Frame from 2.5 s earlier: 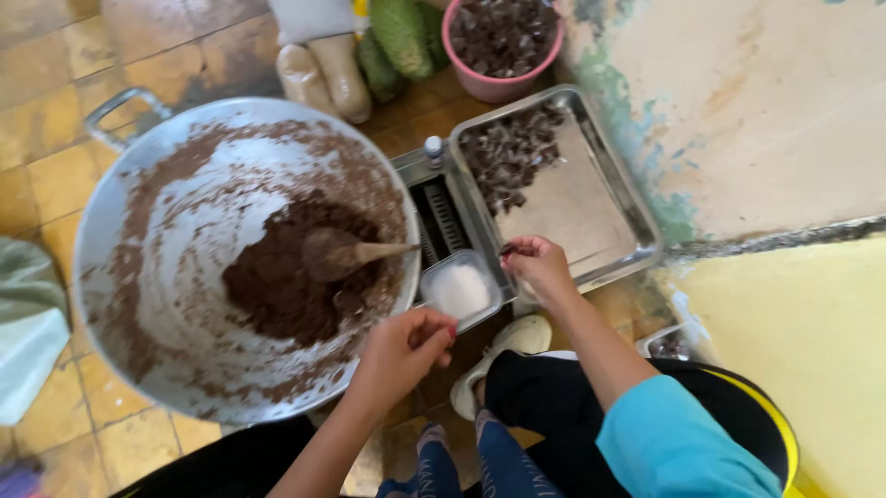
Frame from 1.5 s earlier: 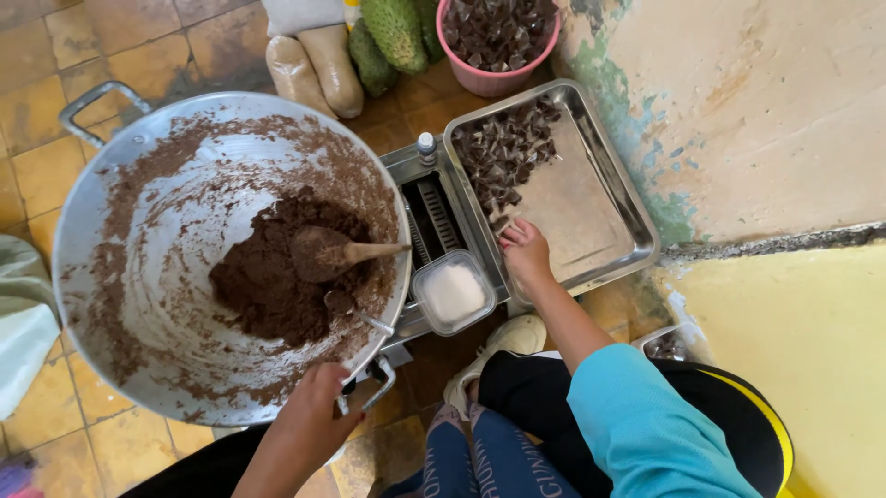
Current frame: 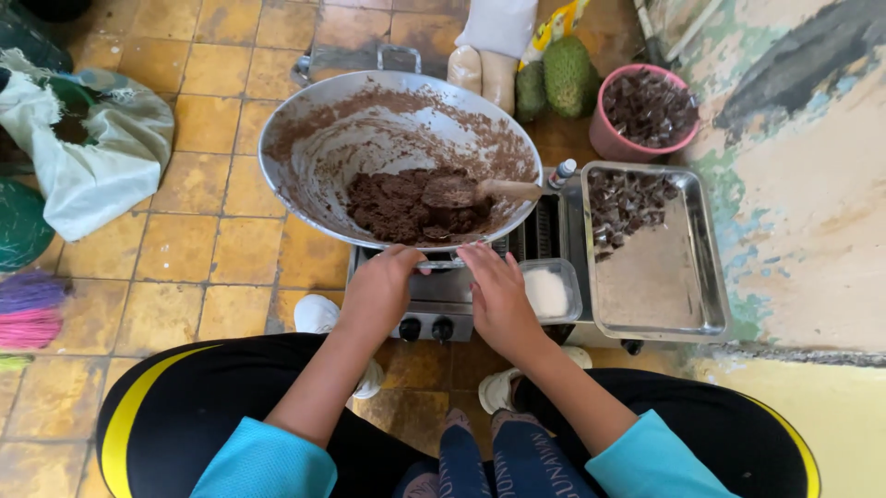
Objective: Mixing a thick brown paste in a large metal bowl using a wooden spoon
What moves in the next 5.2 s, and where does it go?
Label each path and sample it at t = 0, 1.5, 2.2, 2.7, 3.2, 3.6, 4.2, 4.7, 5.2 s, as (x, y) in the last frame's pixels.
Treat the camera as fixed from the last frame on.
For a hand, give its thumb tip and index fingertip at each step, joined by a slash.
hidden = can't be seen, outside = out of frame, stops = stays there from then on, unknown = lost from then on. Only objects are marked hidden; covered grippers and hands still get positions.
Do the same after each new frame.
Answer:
large metal wok: (400, 160) (395, 200) stops
wooden spoon: (475, 190) (475, 190) (475, 190) (475, 190) (475, 190) (457, 248) (444, 277) (436, 275) (457, 256)
small metal spoon: (443, 235) (444, 284) (446, 287) (439, 284) (406, 289) (405, 265) (406, 260) (403, 263) (410, 259)
left hand: (405, 275)/(422, 267) (415, 372)/(412, 371) (402, 344)/(416, 337) (424, 315)/(431, 314) (407, 297)/(420, 297) (401, 291)/(412, 288) (396, 285)/(399, 271) stops
right hand: (476, 284)/(456, 247) (452, 322)/(449, 311) (458, 318)/(452, 303) (454, 306)/(457, 316) (421, 319)/(417, 308) (473, 272)/(467, 258) (488, 281)/(496, 309) (466, 288)/(456, 291) (488, 269)/(476, 273)

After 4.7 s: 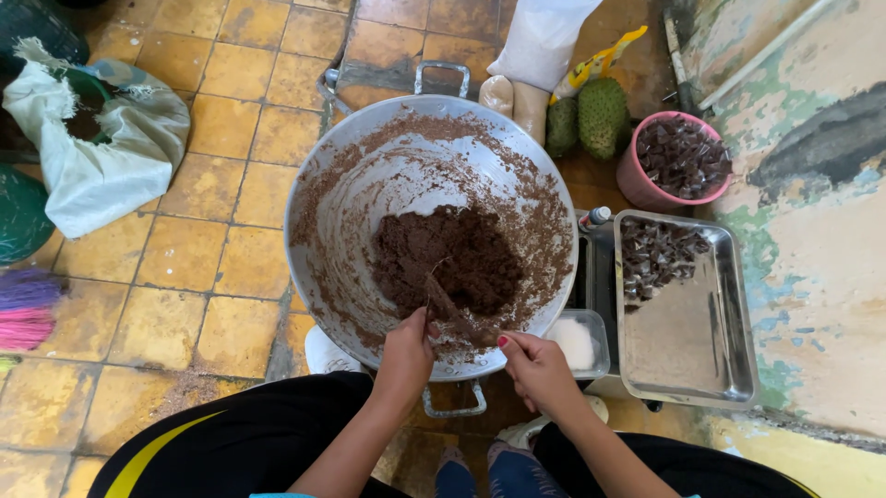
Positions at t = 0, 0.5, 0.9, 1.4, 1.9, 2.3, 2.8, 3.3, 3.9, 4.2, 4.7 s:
wooden spoon: (473, 325) (494, 303) (488, 321) (473, 334) (480, 320) (472, 329) (473, 323) (492, 303) (501, 298) (473, 315) (481, 306)
small metal spoon: (429, 296) (438, 292) (429, 296) (436, 284) (439, 287) (443, 288) (441, 287) (439, 289) (416, 287) (412, 288) (405, 286)
left hand: (425, 333)/(432, 314) (424, 328)/(433, 312) (418, 323)/(428, 310) (418, 323)/(424, 309) (420, 324)/(433, 320) (421, 323)/(431, 313) (422, 325)/(431, 315) (420, 323)/(432, 314) (410, 315)/(404, 320) (407, 311)/(405, 321) (401, 312)/(402, 318)
right hand: (503, 340)/(490, 339) (525, 318)/(511, 319) (524, 326)/(512, 341) (510, 339)/(499, 344) (514, 329)/(504, 331) (513, 338)/(500, 334) (512, 335)/(500, 333) (528, 322)/(517, 326) (521, 342)/(523, 309) (498, 364)/(490, 336) (503, 367)/(498, 334)

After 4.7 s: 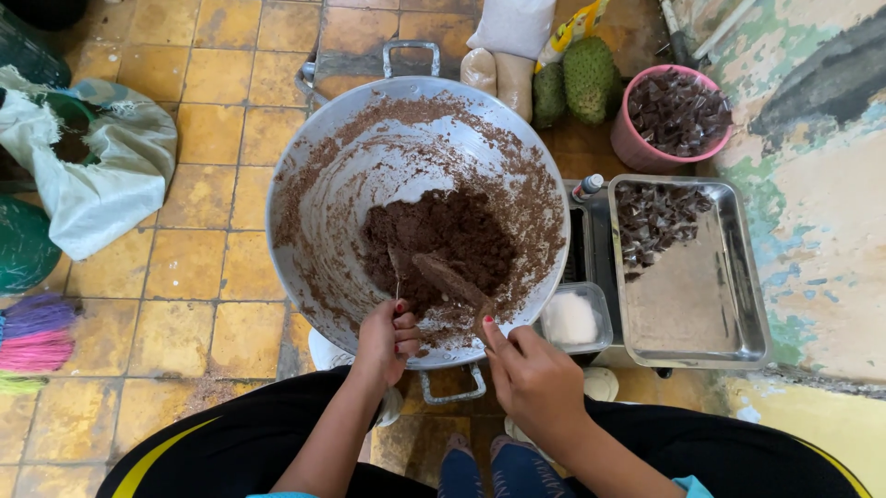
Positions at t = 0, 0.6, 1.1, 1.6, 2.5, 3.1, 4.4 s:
wooden spoon: (468, 292) (461, 304) (471, 292) (489, 285) (506, 282) (498, 279) (513, 253)
small metal spoon: (397, 277) (403, 280) (414, 284) (422, 283) (439, 285) (442, 287) (402, 302)
left hand: (396, 303)/(397, 310) (404, 307)/(403, 313) (415, 313)/(410, 316) (419, 310)/(413, 312) (431, 310)/(423, 316) (439, 317)/(430, 320) (409, 327)/(394, 342)
right hand: (496, 351)/(488, 319) (486, 362)/(480, 327) (499, 350)/(491, 319) (517, 332)/(509, 306) (514, 324)/(521, 296) (520, 331)/(520, 296) (533, 253)/(548, 258)

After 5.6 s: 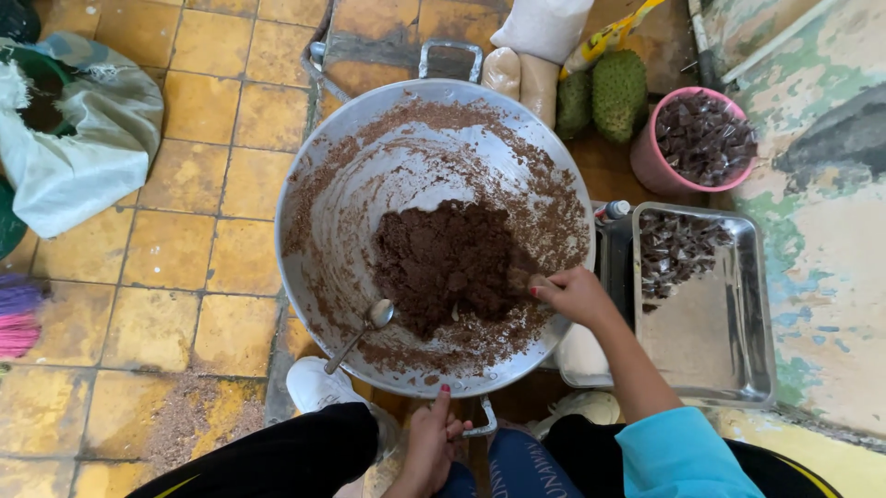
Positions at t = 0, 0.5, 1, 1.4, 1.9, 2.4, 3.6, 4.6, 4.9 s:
wooden spoon: (519, 281) (483, 255) (471, 276) (509, 280) (450, 292) (480, 283) (506, 299) (462, 284) (454, 292)
left hand: (441, 390)/(446, 419) (447, 388)/(451, 420) (453, 381)/(455, 409) (447, 387)/(454, 414) (451, 389)/(455, 417) (451, 385)/(458, 404) (454, 381)/(457, 406) (454, 384)/(463, 405) (456, 375)/(468, 395)
right hand: (538, 293)/(551, 302) (484, 272)/(489, 259) (474, 314)/(467, 294) (526, 309)/(530, 295) (464, 316)/(472, 304) (492, 291)/(526, 311) (520, 303)/(532, 333) (484, 314)/(489, 297) (463, 321)/(473, 305)

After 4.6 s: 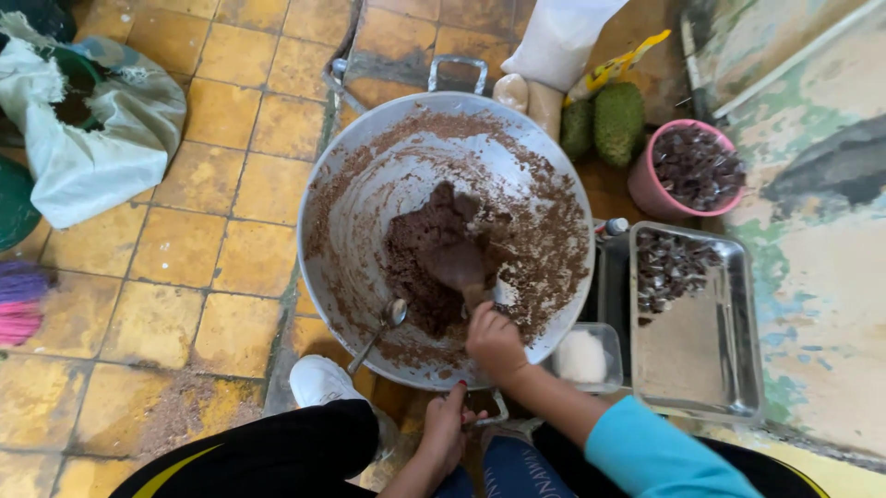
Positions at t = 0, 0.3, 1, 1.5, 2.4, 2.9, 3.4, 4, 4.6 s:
wooden spoon: (471, 286) (462, 295) (515, 305) (500, 292) (500, 263) (488, 314) (548, 317) (480, 284) (459, 246)
left hand: (457, 385)/(465, 406) (460, 377)/(470, 396) (465, 388)/(464, 390) (467, 391)/(472, 393) (474, 383)/(474, 385) (468, 387)/(473, 389) (469, 391)/(473, 389) (465, 399)/(466, 404) (463, 401)/(461, 406)
right hand: (490, 316)/(496, 299) (469, 323)/(480, 308) (540, 336)/(548, 348) (510, 306)/(503, 307) (507, 273)/(518, 281) (500, 326)/(497, 335) (559, 326)/(568, 338) (478, 297)/(483, 319) (475, 247)/(466, 260)

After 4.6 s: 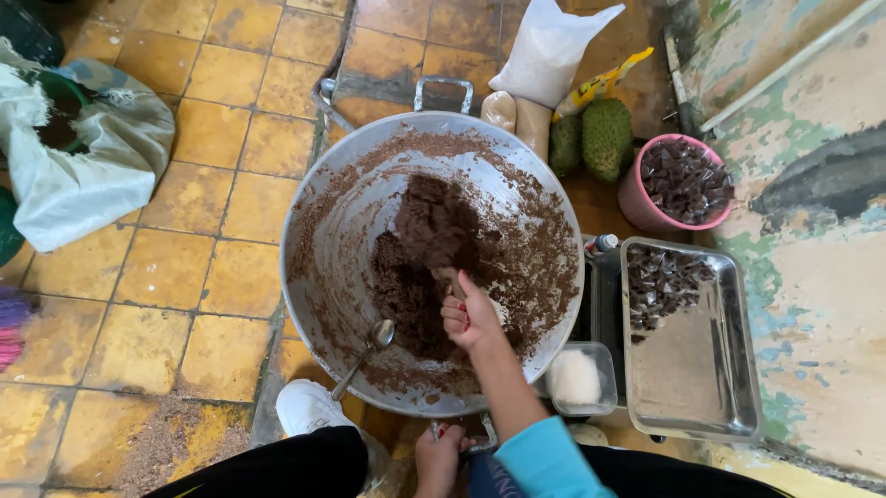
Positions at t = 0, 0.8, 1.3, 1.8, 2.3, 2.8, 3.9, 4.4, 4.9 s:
wooden spoon: (447, 273) (507, 259) (481, 311) (494, 358) (403, 283) (456, 279) (464, 295) (457, 300) (457, 300)
small metal spoon: (367, 354) (367, 354) (367, 354) (367, 354) (367, 354) (367, 354) (367, 354) (398, 314) (407, 316)
left hand: (456, 430)/(454, 437) (464, 422)/(465, 423) (454, 425)/(452, 424) (459, 426)/(457, 425) (465, 433)/(458, 444) (460, 432)/(457, 439) (456, 425)/(455, 429) stops
right hand: (463, 273)/(455, 287) (515, 273)/(509, 292) (491, 331)/(492, 352) (504, 361)/(510, 382) (411, 291)/(393, 298) (480, 294)/(476, 305) (471, 314)/(492, 330) (432, 338)/(433, 327) (433, 331)/(435, 330)

